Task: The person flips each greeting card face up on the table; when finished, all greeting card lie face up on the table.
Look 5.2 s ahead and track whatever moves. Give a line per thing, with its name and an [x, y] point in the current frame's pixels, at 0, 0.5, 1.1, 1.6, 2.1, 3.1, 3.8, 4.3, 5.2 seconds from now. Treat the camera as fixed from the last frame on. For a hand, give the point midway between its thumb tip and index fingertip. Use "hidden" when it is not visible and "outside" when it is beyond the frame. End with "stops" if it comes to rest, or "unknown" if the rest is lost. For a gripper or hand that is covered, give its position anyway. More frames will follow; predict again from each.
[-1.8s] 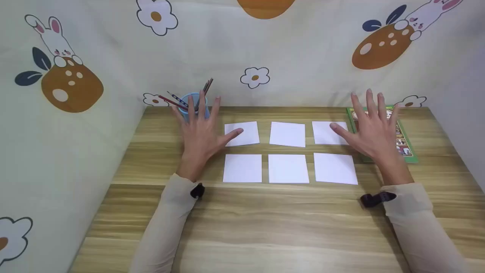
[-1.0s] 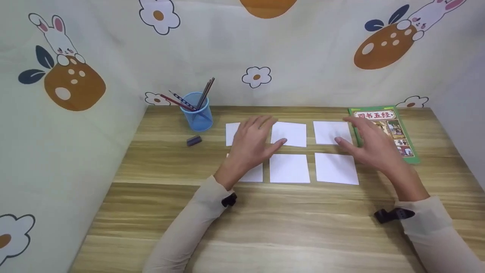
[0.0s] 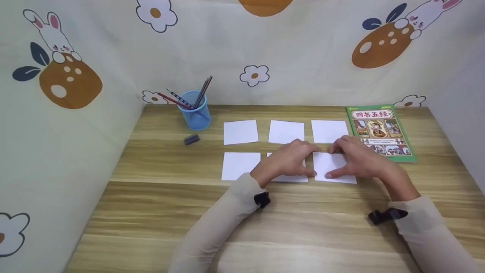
sunflower greeting card: [334, 168] [334, 167] [334, 160] [329, 155] [333, 157] [335, 163] stops
greeting card with red calligraphy: [287, 168] [287, 168] [287, 168] [287, 168] [287, 168] [287, 168] [287, 167] [288, 166] [288, 157]
left hand: [315, 164] [317, 163] [323, 140] [319, 142] [314, 156] [309, 165] [279, 163] [279, 164] [284, 148]
right hand: [324, 167] [322, 167] [327, 148] [338, 145] [330, 145] [325, 158] [285, 166] [286, 166] [290, 143]

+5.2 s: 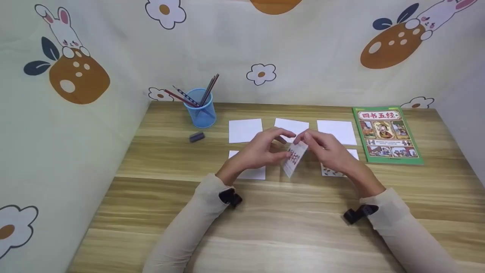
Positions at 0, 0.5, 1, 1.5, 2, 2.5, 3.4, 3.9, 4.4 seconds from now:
plum blossom greeting card: [246, 165] [246, 165] [246, 165] [246, 165] [246, 165] [246, 167] [253, 149] [246, 162] [245, 168]
left hand: [290, 147] [280, 150] [277, 161] [268, 164] [245, 166] [245, 164] [254, 143] [242, 154] [243, 159]
right hand: [296, 143] [290, 155] [295, 157] [283, 160] [257, 166] [256, 168] [253, 152] [253, 159] [255, 175]

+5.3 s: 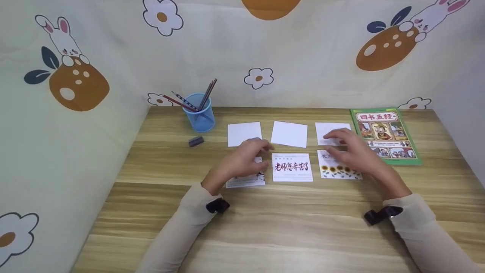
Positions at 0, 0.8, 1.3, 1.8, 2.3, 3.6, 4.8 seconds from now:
pink carnation greeting card: [334, 134] [331, 134] [331, 135] [333, 131] [340, 125] [331, 130] [332, 131]
left hand: [269, 159] [323, 144] [323, 140] [324, 132] [330, 137] [311, 132] [274, 140]
right hand: [321, 147] [333, 145] [332, 146] [332, 144] [345, 128] [329, 149] [293, 148]

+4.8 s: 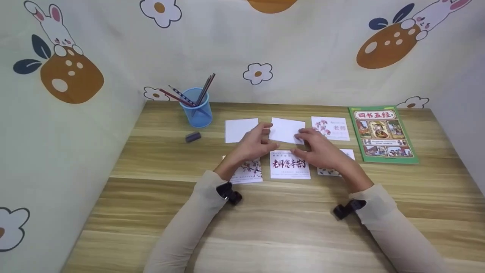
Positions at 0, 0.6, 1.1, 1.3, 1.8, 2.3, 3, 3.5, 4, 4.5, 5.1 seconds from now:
greeting card with dark red lettering: [242, 130] [242, 130] [242, 130] [242, 130] [242, 130] [242, 130] [242, 130] [242, 130] [242, 130] [245, 118] [251, 117]
left hand: [273, 136] [277, 129] [284, 133] [288, 136] [285, 135] [268, 133] [273, 135] [242, 133] [229, 135] [232, 122] [252, 138]
right hand: [291, 145] [287, 141] [282, 134] [285, 131] [296, 121] [296, 135] [291, 145] [271, 145] [253, 149] [251, 148] [251, 131]

